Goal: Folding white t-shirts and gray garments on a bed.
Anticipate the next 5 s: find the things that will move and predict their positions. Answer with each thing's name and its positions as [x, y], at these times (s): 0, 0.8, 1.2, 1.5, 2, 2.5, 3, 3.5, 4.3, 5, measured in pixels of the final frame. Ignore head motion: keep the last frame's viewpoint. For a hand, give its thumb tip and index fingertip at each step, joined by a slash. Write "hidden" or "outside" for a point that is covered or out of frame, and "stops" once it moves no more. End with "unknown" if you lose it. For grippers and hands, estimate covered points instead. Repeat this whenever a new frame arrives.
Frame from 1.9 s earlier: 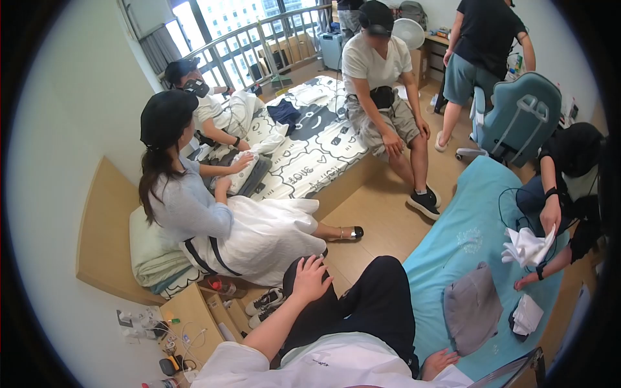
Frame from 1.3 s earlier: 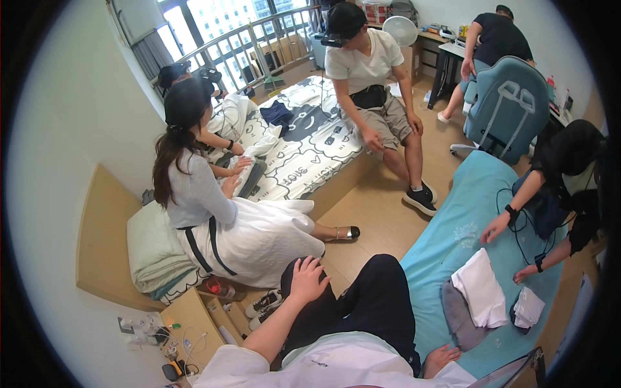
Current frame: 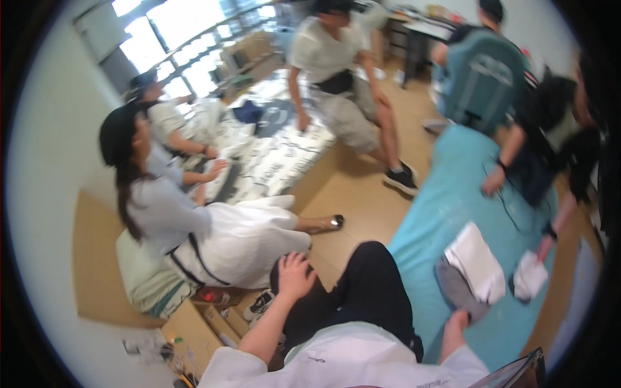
white t-shirt: [476, 262] [476, 262] [476, 262] [480, 260] [485, 260] [430, 269] [338, 313] hidden hidden hidden
large folded gray garment with patch: [457, 289] [457, 289] [457, 289] [457, 289] [457, 289] [457, 289] [457, 289] [457, 289] [515, 233] [507, 229]
right hand: [467, 309]/[463, 312] [484, 235]/[491, 226] [456, 253]/[473, 246] [447, 259]/[471, 248] [468, 252]/[475, 245] [423, 272]/[423, 267] [336, 344]/[315, 327] [438, 290]/[423, 293] [522, 232]/[524, 226] [460, 290]/[455, 291]

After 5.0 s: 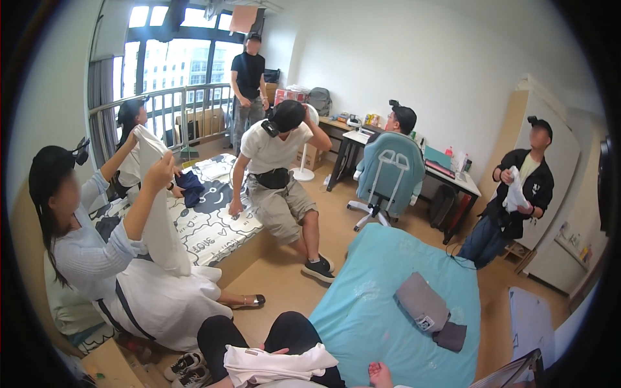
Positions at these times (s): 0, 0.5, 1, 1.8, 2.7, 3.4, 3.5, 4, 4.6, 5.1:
white t-shirt: hidden hidden hidden hidden hidden [312, 353] [317, 350] [300, 345] [403, 300] [390, 332]
right hand: [382, 360]/[378, 361] outside outside outside [373, 313]/[368, 310] [330, 336]/[335, 336] [338, 335]/[342, 336] [324, 322]/[328, 328] [443, 284]/[429, 276] [410, 321]/[399, 315]

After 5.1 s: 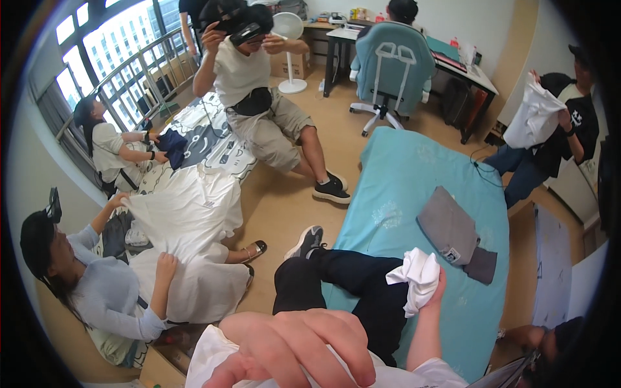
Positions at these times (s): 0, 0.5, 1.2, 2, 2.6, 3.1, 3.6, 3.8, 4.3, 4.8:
white t-shirt: [416, 276] [415, 278] [379, 295] [355, 270] [330, 297] [311, 295] [331, 304] [336, 305] [333, 304] [347, 297]
left hand: outside outside/[414, 375] [344, 293]/[349, 297] [338, 252]/[328, 254] [290, 281]/[276, 284] [291, 294]/[282, 290] [335, 319]/[338, 311] [347, 320]/[353, 312] [337, 320]/[348, 305] [339, 319]/[334, 306]
right hand: [438, 264]/[426, 256] [436, 265]/[424, 255] [360, 317]/[346, 314] [363, 342]/[353, 341] [353, 360]/[341, 359] [317, 311]/[318, 297] [340, 313]/[332, 298] [352, 313]/[350, 305] [343, 304]/[343, 297] [379, 276]/[385, 278]

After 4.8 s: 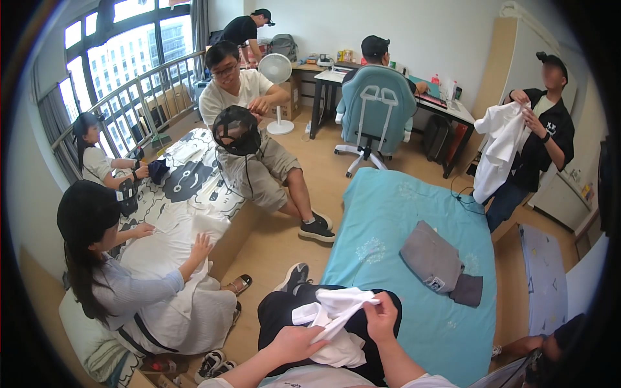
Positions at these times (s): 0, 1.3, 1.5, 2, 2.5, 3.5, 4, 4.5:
white t-shirt: [335, 325] [360, 321] [375, 320] [381, 327] [382, 326] [366, 316] [361, 325] [355, 330]
left hand: [328, 345]/[323, 333] [281, 300]/[284, 291] [280, 289]/[280, 282] [268, 292]/[272, 292] [350, 361]/[360, 342] [291, 297]/[282, 294] [350, 326]/[350, 324] [338, 334]/[338, 333]
right hand: [364, 304]/[370, 306] [488, 296]/[483, 289] [511, 298]/[507, 288] [497, 299]/[494, 295] [493, 306]/[487, 303] [466, 289]/[463, 286] [335, 354]/[331, 350] outside/[305, 381]

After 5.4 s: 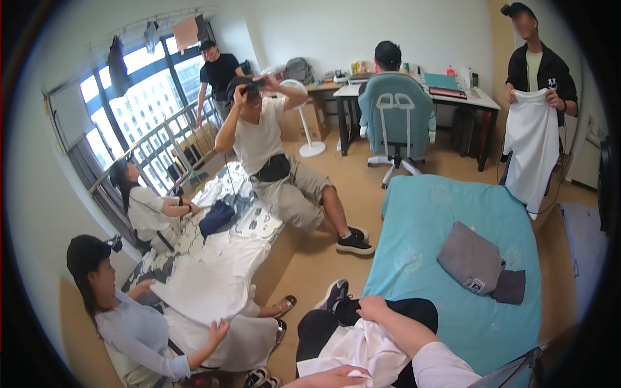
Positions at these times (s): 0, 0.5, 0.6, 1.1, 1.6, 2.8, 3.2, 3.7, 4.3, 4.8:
white t-shirt: [357, 354] [358, 352] [357, 353] [357, 356] [369, 353] [447, 327] [449, 335] [448, 261] [452, 242] [381, 368]
left hand: [364, 379]/[368, 377] [385, 373]/[390, 373] [386, 375]/[391, 373] [385, 372]/[388, 374] [370, 380]/[376, 376] [370, 366]/[383, 360] [360, 332]/[369, 323] [301, 157]/[306, 149] [279, 155]/[279, 142] [218, 363]/[208, 361]
right hand: [358, 314]/[364, 308] [377, 311]/[385, 305] [377, 310]/[384, 304] [387, 306]/[396, 304] [374, 310]/[378, 308] [528, 287]/[518, 272] [574, 292]/[568, 276] [597, 213]/[591, 205] unknown

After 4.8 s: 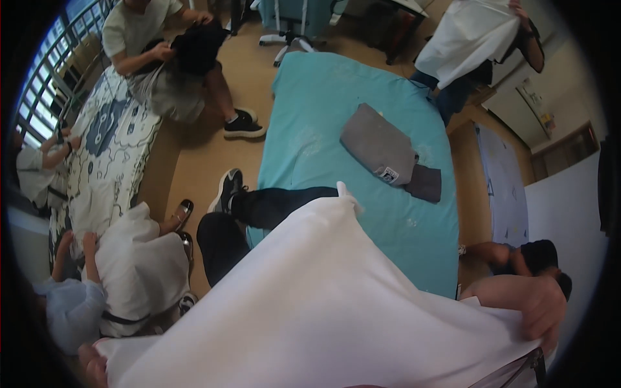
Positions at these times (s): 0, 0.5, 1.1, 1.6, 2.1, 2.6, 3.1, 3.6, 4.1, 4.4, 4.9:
white t-shirt: [315, 306] [308, 316] [289, 265] [304, 268] [303, 268] [307, 265] [306, 268] [309, 271] [307, 263] [310, 254] [309, 252]
left hand: [132, 344]/[124, 347] [125, 366]/[118, 369] [207, 294]/[198, 281] [312, 256]/[302, 243] [307, 256]/[292, 245] [315, 235]/[308, 240] [316, 249]/[298, 246] [319, 264]/[296, 257] [316, 237]/[304, 235] [327, 226]/[317, 222] [301, 244]/[307, 190]
right hand: [530, 340]/[523, 358] [507, 289]/[507, 294] [353, 192]/[352, 195] [363, 233]/[371, 230] [337, 215]/[349, 207] [360, 198]/[361, 198] [345, 217]/[354, 208] [335, 202]/[349, 189] [339, 208]/[355, 205] [363, 213]/[385, 211] [355, 201]/[375, 199]

